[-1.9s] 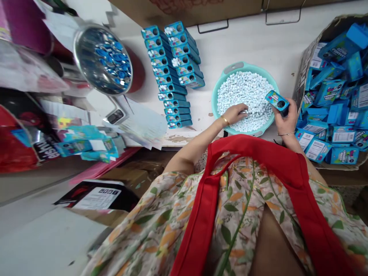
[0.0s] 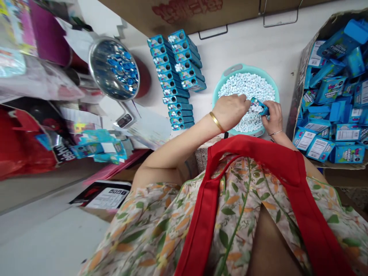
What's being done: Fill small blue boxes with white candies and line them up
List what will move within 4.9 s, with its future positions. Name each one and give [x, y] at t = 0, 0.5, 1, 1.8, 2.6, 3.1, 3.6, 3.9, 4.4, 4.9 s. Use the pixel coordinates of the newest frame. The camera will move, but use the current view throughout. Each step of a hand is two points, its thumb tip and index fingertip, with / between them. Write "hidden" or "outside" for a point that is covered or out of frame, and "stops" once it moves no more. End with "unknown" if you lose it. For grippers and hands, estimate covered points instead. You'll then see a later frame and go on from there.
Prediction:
narrow metal scoop: [253, 107] [234, 102] [252, 115] [248, 108] [195, 76] [204, 84] [248, 105] [250, 106] [247, 107] [233, 88]
small blue candy box: [260, 107] [264, 105] [273, 102] [257, 112] [200, 81] [198, 90] [193, 90] stops
small blue candy box: hidden hidden hidden hidden hidden hidden [299, 116] [278, 115] [259, 108] [261, 107]
left hand: [244, 108]/[246, 108] [226, 108]/[229, 105] [245, 118]/[246, 114] [238, 109]/[240, 108] [198, 89]/[194, 81] [202, 98]/[201, 90] [246, 109]/[249, 107] [244, 109]/[246, 106] [236, 109]/[240, 106] [226, 93]/[229, 90]
right hand: [262, 115]/[260, 104] [264, 113]/[266, 103] [269, 109]/[275, 99] [254, 115]/[255, 106] [316, 84]/[347, 83] unknown

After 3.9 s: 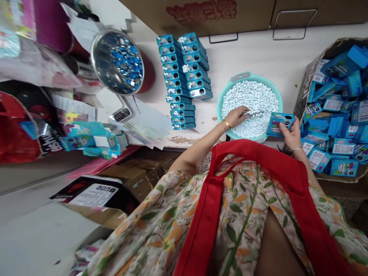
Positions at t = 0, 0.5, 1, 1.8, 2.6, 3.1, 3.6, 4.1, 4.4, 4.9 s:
narrow metal scoop: [254, 113] [252, 115] [240, 95] [248, 117] [236, 109] [256, 119] [257, 114] [241, 110] [256, 120] [254, 115]
small blue candy box: [281, 125] [263, 117] [264, 116] [275, 113] [270, 113] [280, 111] [262, 115] [273, 112] [279, 111] [263, 114]
left hand: [247, 116]/[249, 112] [242, 117]/[245, 114] [232, 99]/[235, 96] [242, 119]/[242, 114] [227, 111]/[230, 110] [248, 122]/[249, 118] [248, 114]/[250, 117] [232, 111]/[235, 113] [251, 125]/[256, 122] [243, 117]/[245, 115]
right hand: [279, 124]/[284, 117] [261, 122]/[263, 114] [262, 121]/[266, 114] [271, 119]/[278, 111] [267, 120]/[273, 111] [275, 117]/[284, 109] [262, 122]/[262, 113] [270, 119]/[276, 109] [273, 116]/[282, 108] [263, 121]/[266, 111]

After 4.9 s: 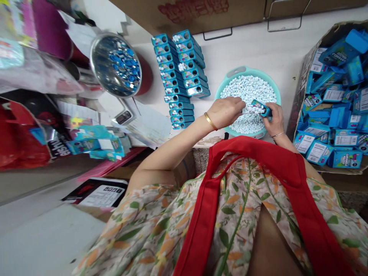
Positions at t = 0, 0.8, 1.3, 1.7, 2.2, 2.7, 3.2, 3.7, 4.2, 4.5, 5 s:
narrow metal scoop: [251, 109] [244, 116] [247, 112] [257, 112] [252, 110] [188, 98] [196, 94] [249, 115] [247, 109] [252, 110] [254, 108]
small blue candy box: [261, 108] [272, 104] [267, 108] [260, 113] [254, 117] [194, 102] [198, 98] stops
small blue candy box: hidden hidden hidden hidden hidden hidden [349, 89] [291, 109] [276, 109] [263, 110] [263, 110]
left hand: [240, 111]/[242, 110] [240, 120]/[243, 119] [237, 117]/[240, 111] [246, 113]/[247, 117] [245, 121]/[246, 114] [192, 109]/[187, 103] [200, 102]/[190, 91] [247, 120]/[248, 118] [239, 115]/[241, 110] [242, 112]/[244, 110] [240, 107]/[243, 107]
right hand: [261, 116]/[263, 105] [267, 112]/[274, 102] [265, 113]/[269, 104] [258, 118]/[259, 108] [249, 123]/[252, 113] [318, 87]/[322, 84] [333, 93]/[359, 97] [288, 112]/[297, 103] [273, 118]/[280, 108] [264, 118]/[265, 108] [265, 119]/[266, 109]

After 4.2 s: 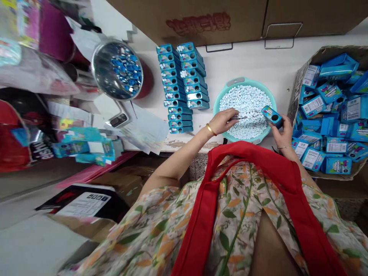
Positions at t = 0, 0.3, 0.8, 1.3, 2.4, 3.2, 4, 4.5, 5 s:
narrow metal scoop: [245, 116] [250, 117] [252, 115] [253, 118] [248, 118] [252, 121] [253, 115] [247, 113] [246, 118]
small blue candy box: [273, 117] [260, 117] [260, 118] [276, 113] [257, 116] [273, 110] [258, 116] [269, 111] [267, 113]
left hand: [237, 121]/[239, 117] [241, 119]/[243, 116] [239, 114]/[242, 114] [249, 122]/[254, 119] [239, 118]/[242, 119] [244, 124]/[247, 121] [245, 117]/[247, 118] [243, 117]/[246, 117] [240, 122]/[241, 117]
right hand: [269, 125]/[276, 116] [261, 125]/[262, 115] [262, 126]/[263, 116] [273, 122]/[280, 114] [260, 125]/[260, 115] [270, 119]/[276, 110] [260, 124]/[260, 115] [268, 119]/[273, 110] [267, 121]/[270, 112]

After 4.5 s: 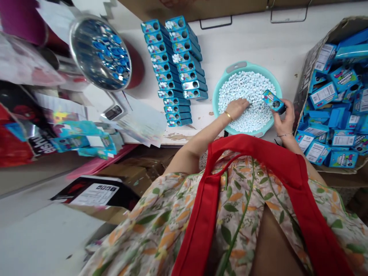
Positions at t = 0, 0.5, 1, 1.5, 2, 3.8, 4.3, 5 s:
narrow metal scoop: [250, 103] [249, 109] [260, 109] [245, 110] [247, 111] [197, 95] [242, 117] [249, 106]
small blue candy box: [274, 102] [272, 104] [263, 108] [272, 103] [269, 105] [198, 102] stops
small blue candy box: hidden hidden hidden hidden hidden hidden [274, 141] [277, 118]
left hand: [245, 107]/[248, 107] [241, 114]/[243, 109] [252, 110]/[254, 110] [241, 115]/[245, 112] [239, 115]/[242, 111] [198, 107]/[192, 95] [237, 120]/[239, 118] [242, 111]/[244, 104]
right hand: [272, 111]/[278, 101] [271, 113]/[275, 102] [262, 115]/[263, 105] [270, 112]/[274, 102] [268, 113]/[272, 103] unknown

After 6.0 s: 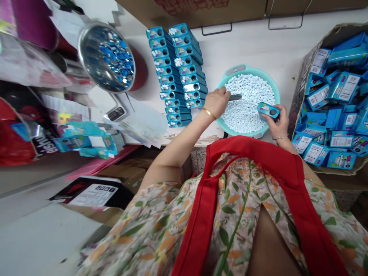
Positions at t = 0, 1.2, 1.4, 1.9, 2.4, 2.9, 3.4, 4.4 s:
narrow metal scoop: [235, 97] [258, 113] [244, 101] [253, 114] [254, 109] [238, 101] [252, 114] [235, 91]
small blue candy box: [269, 110] [260, 115] [262, 110] [277, 105] [259, 110] [263, 109] [271, 104] [265, 108]
left hand: [229, 100]/[233, 99] [251, 111]/[251, 113] [235, 104]/[237, 104] [249, 119]/[252, 115] [243, 110]/[246, 110] [229, 106]/[233, 104] [246, 119]/[249, 116] [228, 94]/[233, 94]
right hand: [262, 115]/[270, 106] [257, 118]/[256, 108] [260, 116]/[263, 107] [271, 112]/[280, 101] [258, 116]/[259, 106] [260, 115]/[264, 105] [265, 110]/[272, 100] [261, 114]/[266, 104]

